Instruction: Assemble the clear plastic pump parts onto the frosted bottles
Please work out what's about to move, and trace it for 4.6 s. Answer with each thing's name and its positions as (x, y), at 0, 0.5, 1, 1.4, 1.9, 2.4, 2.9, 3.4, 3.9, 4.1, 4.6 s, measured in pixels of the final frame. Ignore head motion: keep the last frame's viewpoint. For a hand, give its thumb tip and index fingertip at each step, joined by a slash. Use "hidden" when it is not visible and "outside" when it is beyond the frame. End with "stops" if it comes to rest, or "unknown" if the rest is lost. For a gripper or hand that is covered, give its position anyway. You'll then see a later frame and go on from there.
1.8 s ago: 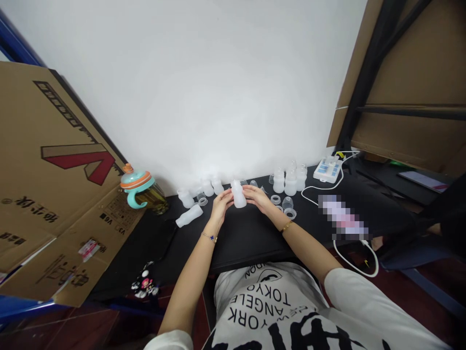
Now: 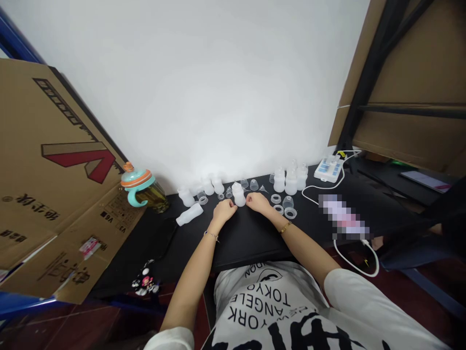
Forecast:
right hand: (250, 203)/(247, 204) (250, 203)/(247, 205) (251, 191)/(248, 191) (251, 188)/(250, 181) (252, 188)/(251, 180) (254, 191)/(253, 182) (250, 183)/(254, 180) (261, 176)/(258, 177) stops

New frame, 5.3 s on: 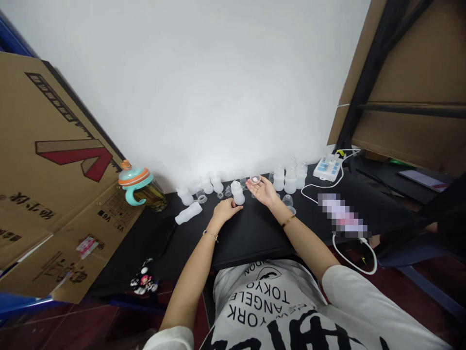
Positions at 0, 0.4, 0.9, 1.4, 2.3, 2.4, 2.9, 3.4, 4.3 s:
clear dome bottle cap: (255, 179) (253, 181) (248, 187) (246, 188) (253, 179) (252, 178) (248, 180) (244, 183) (244, 183)
left hand: (241, 207)/(234, 209) (242, 202)/(233, 198) (240, 196)/(233, 186) (240, 196)/(233, 186) (242, 199)/(237, 187) (241, 199)/(237, 187) (241, 200)/(238, 187) (244, 200)/(239, 189) (246, 201)/(241, 189)
right hand: (259, 177)/(254, 177) (258, 177)/(256, 177) (250, 181)/(248, 181) (247, 183)/(244, 185) (256, 175)/(258, 176) (256, 175)/(258, 175) (250, 177)/(252, 175) (244, 183)/(245, 178) (244, 183)/(244, 179)

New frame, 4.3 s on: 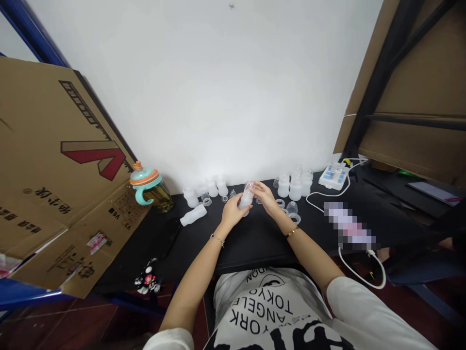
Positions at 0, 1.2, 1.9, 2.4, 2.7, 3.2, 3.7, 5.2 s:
right hand: (250, 188)/(250, 184) (245, 192)/(244, 184) (241, 197)/(240, 189) (245, 192)/(247, 186) (249, 188)/(251, 180) (246, 193)/(250, 177) (246, 193)/(250, 179) (251, 186)/(255, 184)

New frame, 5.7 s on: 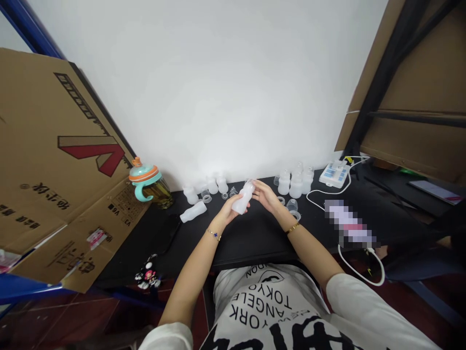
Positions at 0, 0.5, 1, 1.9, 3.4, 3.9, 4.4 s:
right hand: (253, 182)/(250, 182) (252, 183)/(249, 183) (252, 183)/(249, 182) (250, 186)/(248, 182) (249, 186)/(246, 181) (247, 191)/(248, 177) (245, 193)/(246, 182)

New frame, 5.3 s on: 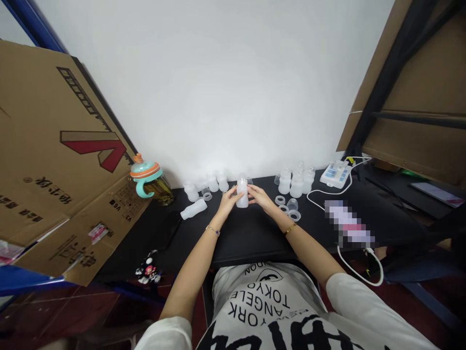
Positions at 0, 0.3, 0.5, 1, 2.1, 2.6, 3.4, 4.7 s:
frosted baby bottle: (242, 195) (243, 195) (245, 195) (245, 195) (270, 181) stops
clear dome bottle cap: (242, 182) (245, 181) (248, 182) (245, 183) (270, 173) stops
left hand: (244, 192)/(242, 185) (246, 195)/(240, 184) (247, 196)/(240, 183) (247, 198)/(241, 188) (245, 199)/(243, 189) (245, 198)/(243, 190) (244, 197)/(244, 194) (243, 209)/(244, 211)
right hand: (245, 188)/(243, 186) (243, 190)/(242, 188) (242, 194)/(243, 189) (242, 198)/(246, 188) (268, 182)/(275, 172) (267, 181)/(275, 173) (258, 184)/(259, 180) (248, 206)/(248, 209)

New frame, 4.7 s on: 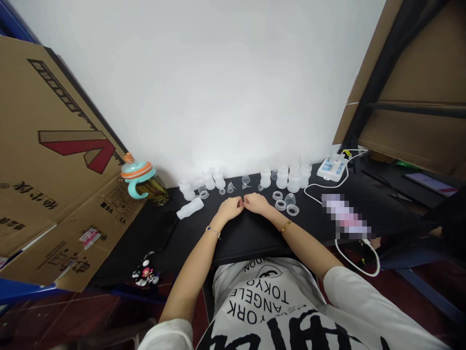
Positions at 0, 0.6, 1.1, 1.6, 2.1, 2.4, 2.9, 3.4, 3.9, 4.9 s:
clear silicone nipple: (261, 188) (256, 185) (249, 187) (242, 188) (240, 189) (240, 192) (240, 189) (240, 192) (239, 190) (243, 201)
left hand: (241, 206)/(242, 208) (244, 206)/(242, 207) (244, 206)/(242, 207) (243, 202)/(243, 200) (240, 190)/(241, 193) (240, 191)/(240, 195) (239, 190)/(237, 186) (238, 186)/(237, 196) (241, 192)/(239, 191) (241, 203)/(239, 195)
right hand: (246, 203)/(246, 206) (256, 188)/(254, 186) (267, 189)/(264, 188) (246, 190)/(245, 189) (242, 191)/(243, 189) (240, 194)/(242, 190) (240, 194)/(242, 189) (238, 187)/(244, 196) (241, 193)/(241, 191) (272, 185)/(271, 180)

